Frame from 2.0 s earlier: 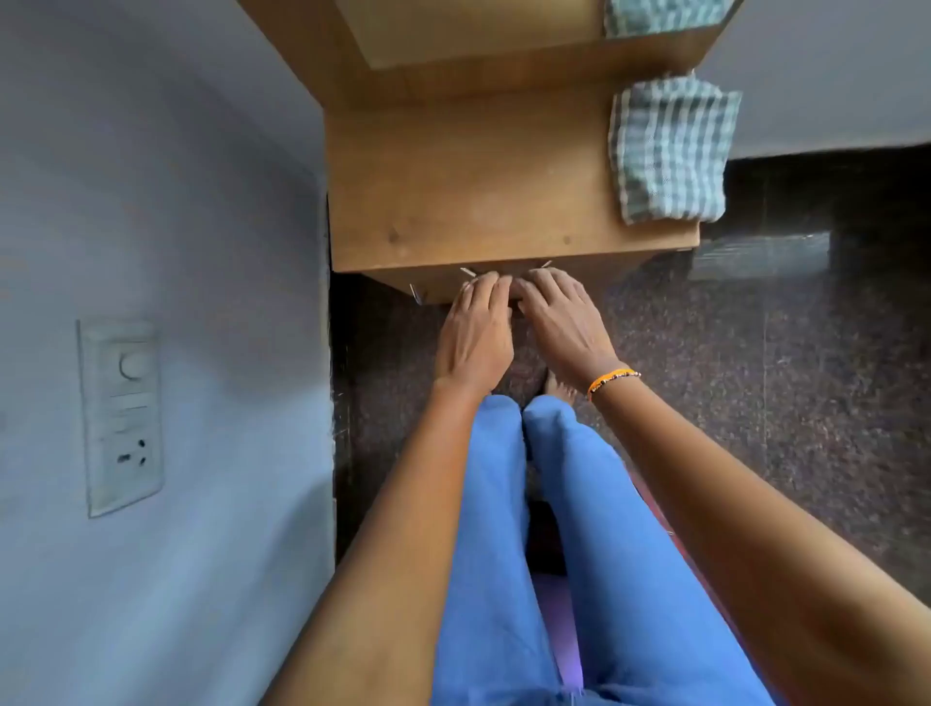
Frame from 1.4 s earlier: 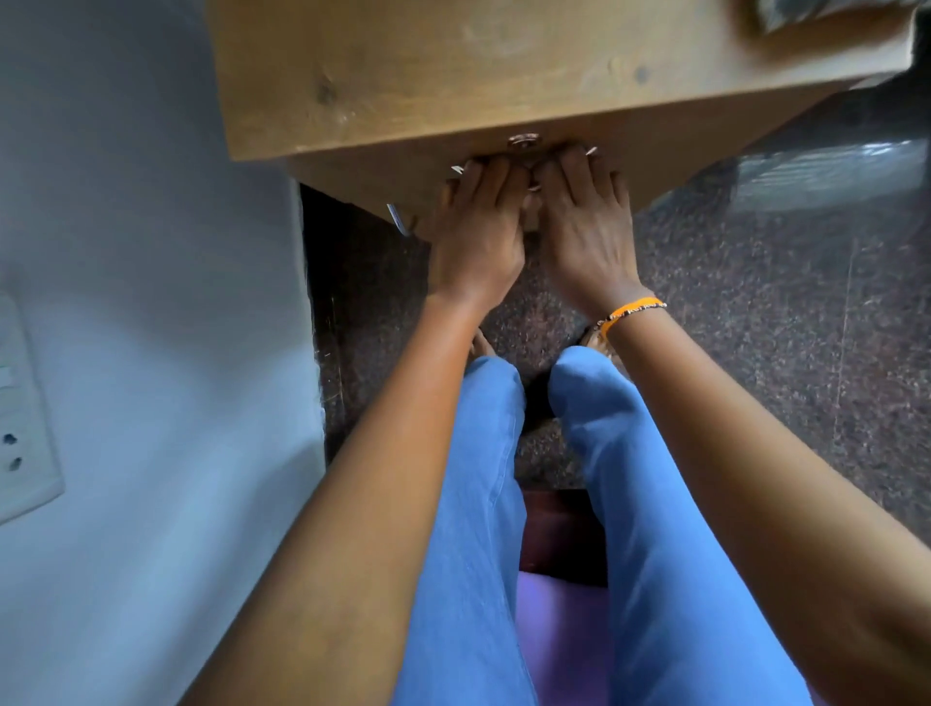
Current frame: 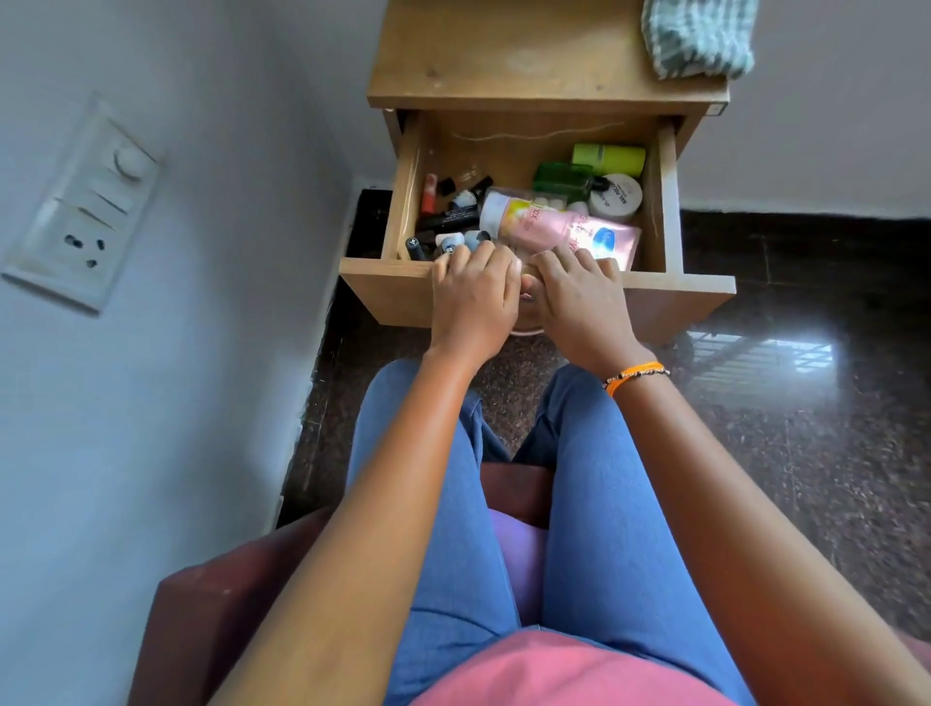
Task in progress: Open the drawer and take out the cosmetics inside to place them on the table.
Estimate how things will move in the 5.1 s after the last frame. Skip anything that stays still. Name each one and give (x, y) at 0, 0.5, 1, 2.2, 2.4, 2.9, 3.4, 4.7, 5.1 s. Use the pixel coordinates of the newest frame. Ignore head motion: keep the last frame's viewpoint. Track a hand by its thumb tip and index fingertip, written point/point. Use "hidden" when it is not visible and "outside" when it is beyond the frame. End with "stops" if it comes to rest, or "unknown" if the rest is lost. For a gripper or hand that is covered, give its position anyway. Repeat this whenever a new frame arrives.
wooden drawer: (534, 226) (536, 248) (535, 233) stops
pink Vaseline lotion tube: (560, 230) (560, 230) (551, 246) (614, 12) (618, 25) stops
clear plastic box of press-on nails: (527, 201) (527, 201) (527, 201) (527, 201) (527, 201) (516, 220) (518, 224) (557, 161) (520, 85)
left hand: (506, 262)/(500, 280) (503, 286)/(501, 306) (514, 238)/(520, 250) (507, 232)/(509, 171) (503, 241)/(506, 206) (507, 263)/(506, 254) (510, 259)/(508, 265) (517, 202)/(508, 173) (505, 146)/(484, 104)
right hand: (530, 274)/(539, 272) (532, 296)/(535, 291) (567, 269)/(572, 223) (582, 83)/(604, 44) (565, 201)/(545, 205) (553, 231)/(565, 225) (547, 223)/(547, 235) (579, 136)/(589, 141) (536, 55)/(567, 56)

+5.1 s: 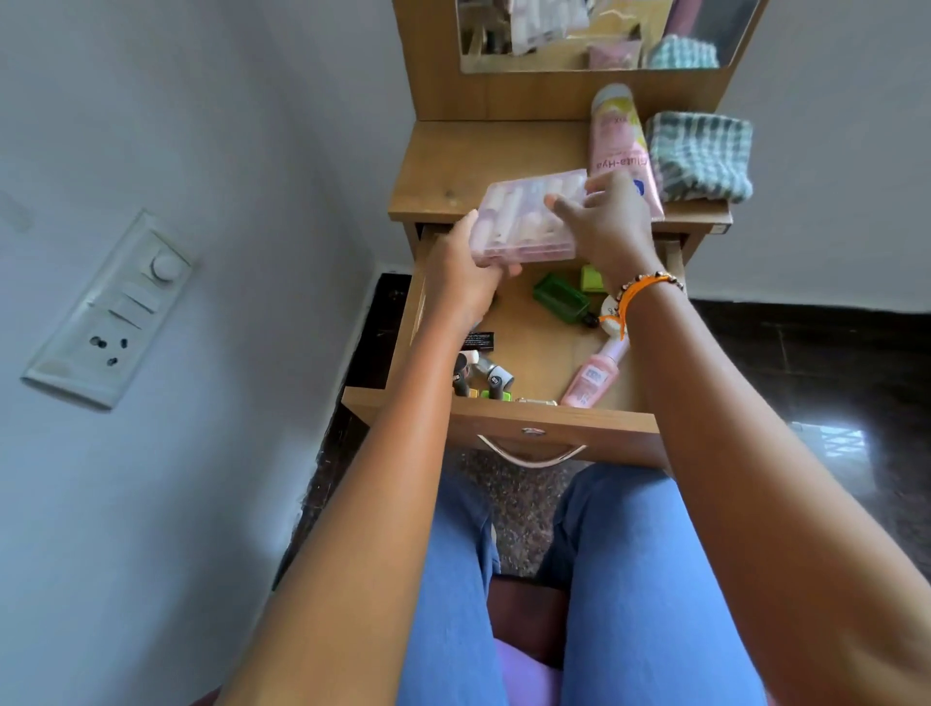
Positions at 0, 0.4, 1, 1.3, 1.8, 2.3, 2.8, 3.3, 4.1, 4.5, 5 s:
clear plastic box of press-on nails: (529, 218) (538, 199) (542, 156) (545, 147) stops
black cosmetic tube: (477, 341) (477, 341) (477, 341) (477, 341) (477, 341) (468, 325) (481, 323) (452, 251) (456, 157) stops
black nail polish bottle with white label: (476, 314) (476, 314) (476, 314) (476, 314) (476, 314) (476, 314) (491, 311) (508, 284) (493, 172) (490, 164) (490, 164)
left hand: (516, 263)/(496, 225) (516, 226)/(503, 203) (492, 199)/(492, 154) (481, 218)/(492, 167) (433, 315)/(445, 300) (445, 333)/(459, 311) (470, 343)/(472, 314) (459, 261)/(455, 239) (462, 183)/(446, 160) (458, 210)/(441, 174) (453, 286)/(467, 271)
right hand: (545, 188)/(574, 187) (550, 216)/(567, 177) (574, 179)/(556, 176) (569, 170)/(561, 176) (511, 305)/(478, 301) (515, 313)/(511, 316) (509, 309)/(515, 302) (512, 250)/(507, 258) (490, 196)/(495, 168) (498, 203)/(505, 172) (500, 367)/(487, 344)

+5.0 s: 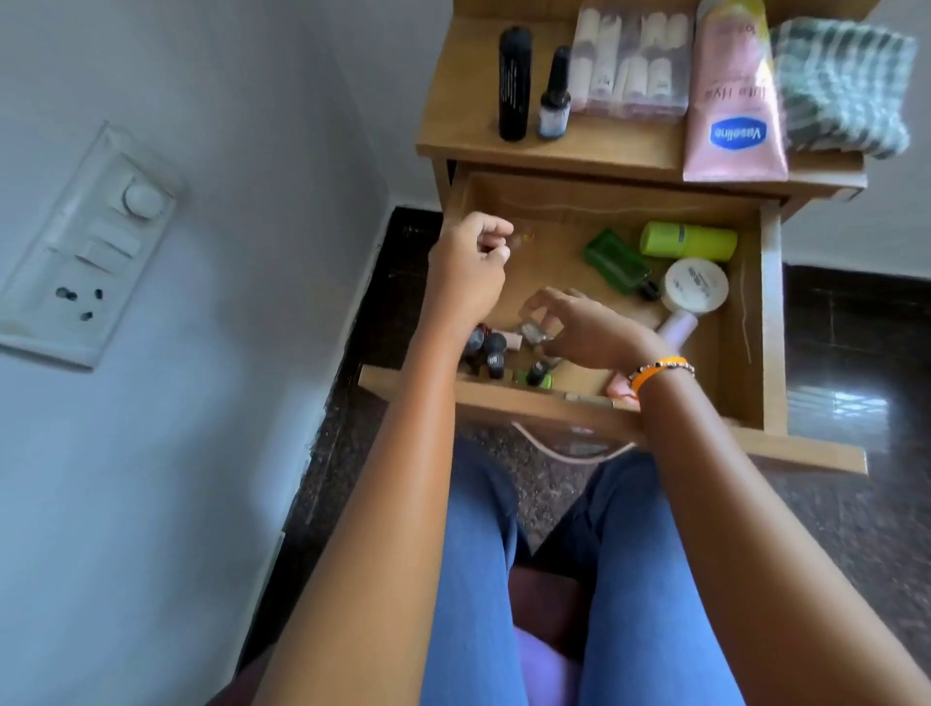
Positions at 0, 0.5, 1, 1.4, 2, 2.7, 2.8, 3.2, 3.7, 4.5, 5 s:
clear nail polish with silver cap: (537, 336) (558, 312) (601, 257) (658, 185) (655, 104) (654, 111) (653, 108) (647, 97) (650, 107) stops
dark red nail polish with white cap: (506, 341) (525, 292) (549, 232) (571, 173) (627, 111) (622, 98) (622, 97) (616, 99) (611, 106) stops
lime green nail polish: (535, 377) (535, 377) (535, 377) (535, 377) (535, 377) (535, 377) (535, 377) (535, 377) (535, 377) (535, 377) (539, 358)
left hand: (494, 247)/(513, 228) (514, 334)/(517, 312) (525, 300)/(527, 301) (567, 148)/(568, 129) (619, 89)/(626, 66) (589, 121)/(614, 57) (587, 134)/(620, 71) (604, 145)/(603, 66) (598, 165)/(592, 85) (514, 312)/(543, 294) (498, 360)/(509, 349)
right hand: (540, 345)/(526, 315) (548, 303)/(582, 287) (606, 225)/(597, 228) (624, 203)/(653, 166) (649, 137)/(653, 92) (655, 137)/(673, 85) (645, 138)/(658, 94) (638, 131)/(648, 108) (650, 142)/(665, 91) (581, 296)/(554, 293) (545, 347)/(533, 336)

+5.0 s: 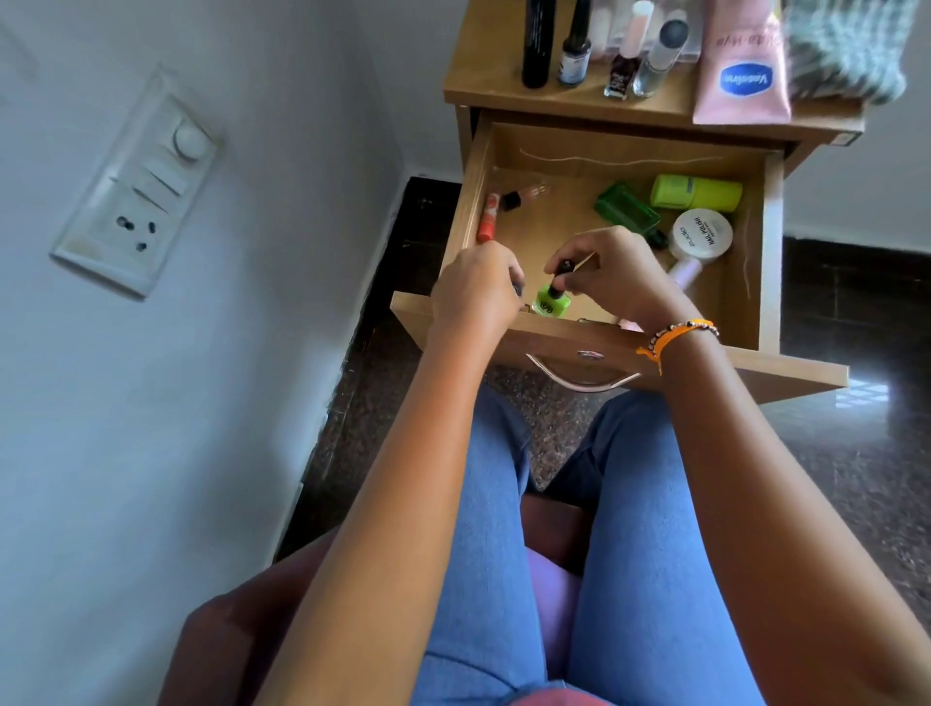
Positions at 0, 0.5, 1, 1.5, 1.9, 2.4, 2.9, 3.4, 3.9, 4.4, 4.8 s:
lime green nail polish: (553, 296) (554, 158) outside (566, 4) stops
mustard orange nail polish: (516, 288) (507, 174) outside (502, 5) (507, 11) (507, 38) stops
beige nail polish with black cap: (473, 288) (473, 288) (473, 288) (473, 288) (473, 288) (473, 288) (478, 255) (485, 216) (466, 46) outside outside
nude pink nail polish with patterned cap: hidden (507, 263) (507, 263) (507, 263) (507, 263) (507, 263) (506, 263) (527, 184) (544, 81) (536, 53) (544, 68)
left hand: (516, 293)/(526, 284) (495, 126)/(500, 119) outside outside outside (505, 201)/(502, 207) (473, 280)/(484, 267) (469, 179)/(471, 159) (448, 2)/outside outside outside
right hand: (559, 282)/(549, 273) (555, 120)/(546, 92) outside outside outside (529, 179)/(506, 184) (521, 267)/(531, 257) (526, 211)/(517, 212) (534, 109)/(530, 76) (527, 73)/(530, 14) (538, 99)/(536, 50)

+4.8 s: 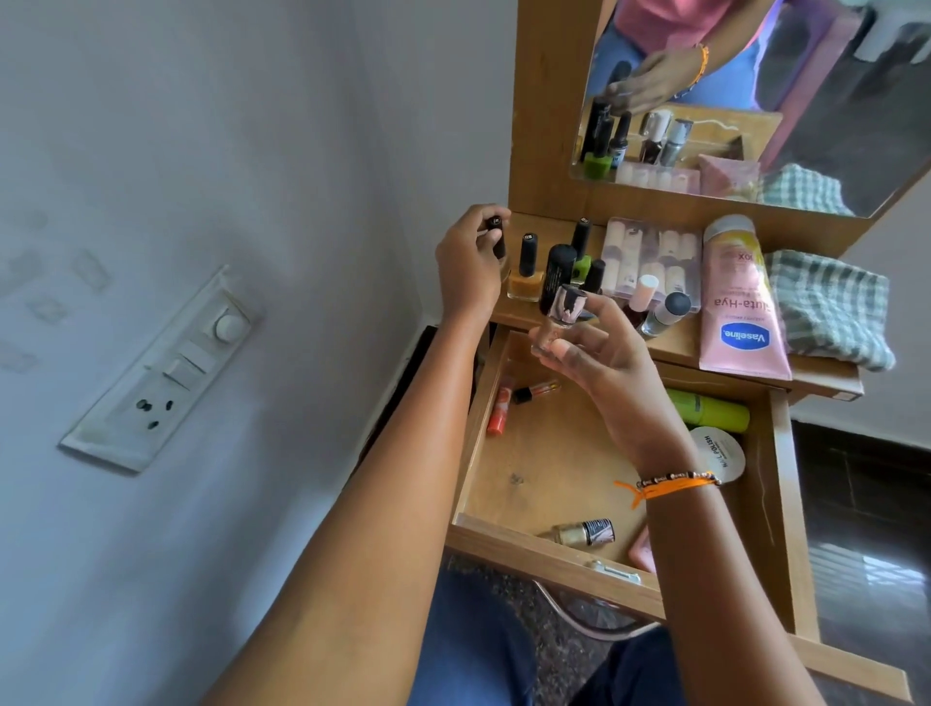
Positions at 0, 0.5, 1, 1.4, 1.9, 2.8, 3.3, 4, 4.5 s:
beige nail polish with black cap: (498, 247) (500, 251) (512, 252) stops
nude pink nail polish with patterned cap: (561, 317) (644, 194) (564, 240) (553, 251) (553, 251) hidden hidden hidden hidden
translucent green bottle: (642, 422) (642, 422) (642, 422) (642, 422) (642, 422) (642, 422) (642, 422) (621, 422) (808, 333)
left hand: (485, 232)/(503, 218) (499, 258)/(504, 233) (507, 282)/(509, 236) (484, 305)/(489, 269) (519, 401)/(518, 378) (652, 236)/(677, 195) (642, 241)/(650, 229) (640, 248)/(665, 241) (627, 381)/(650, 380)
right hand: (555, 346)/(554, 304) (646, 214)/(639, 222) (586, 243)/(598, 241) (657, 258)/(637, 261) (573, 412)/(560, 409) (756, 317)/(731, 317) (681, 345)/(702, 337) (643, 437)/(646, 398) (822, 315)/(839, 310)

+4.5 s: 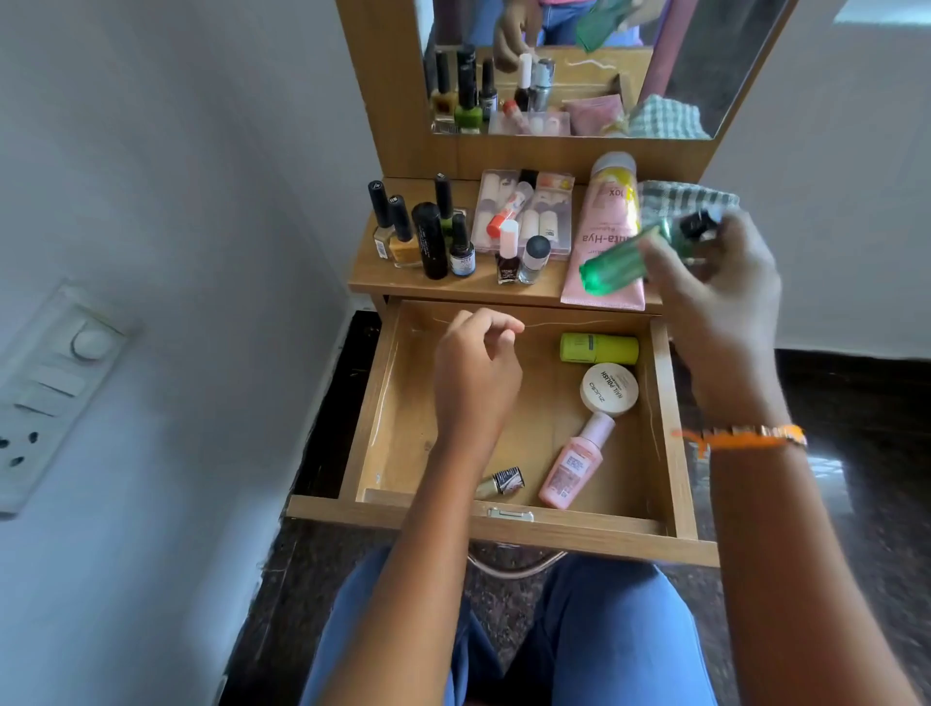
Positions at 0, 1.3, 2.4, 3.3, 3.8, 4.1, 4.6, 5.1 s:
gold nail polish with patterned cap: (500, 483) (504, 484) (408, 98) (427, 178) stops
translucent green bottle: (640, 256) (548, 217) stops
small pink bottle with lilac cap: (576, 464) (567, 484) (530, 109) (467, 163) (477, 169) stops
round white jar: (610, 389) (610, 389) (610, 389) (610, 389) (610, 389) (610, 389) (606, 382) (597, 321)
left hand: (500, 331)/(522, 327) (481, 483)/(492, 475) (423, 120)/(411, 81) (430, 166)/(434, 147) (449, 132)/(471, 128) (544, 320)/(567, 316) (529, 395)/(551, 395) (510, 394)/(530, 393)
right hand: (645, 236)/(663, 229) (562, 460)/(586, 428) (546, 122)/(561, 83) (506, 157)/(494, 147) (625, 218)/(611, 216) (597, 375)/(591, 366) (599, 401)/(588, 372) (566, 340)/(616, 288)

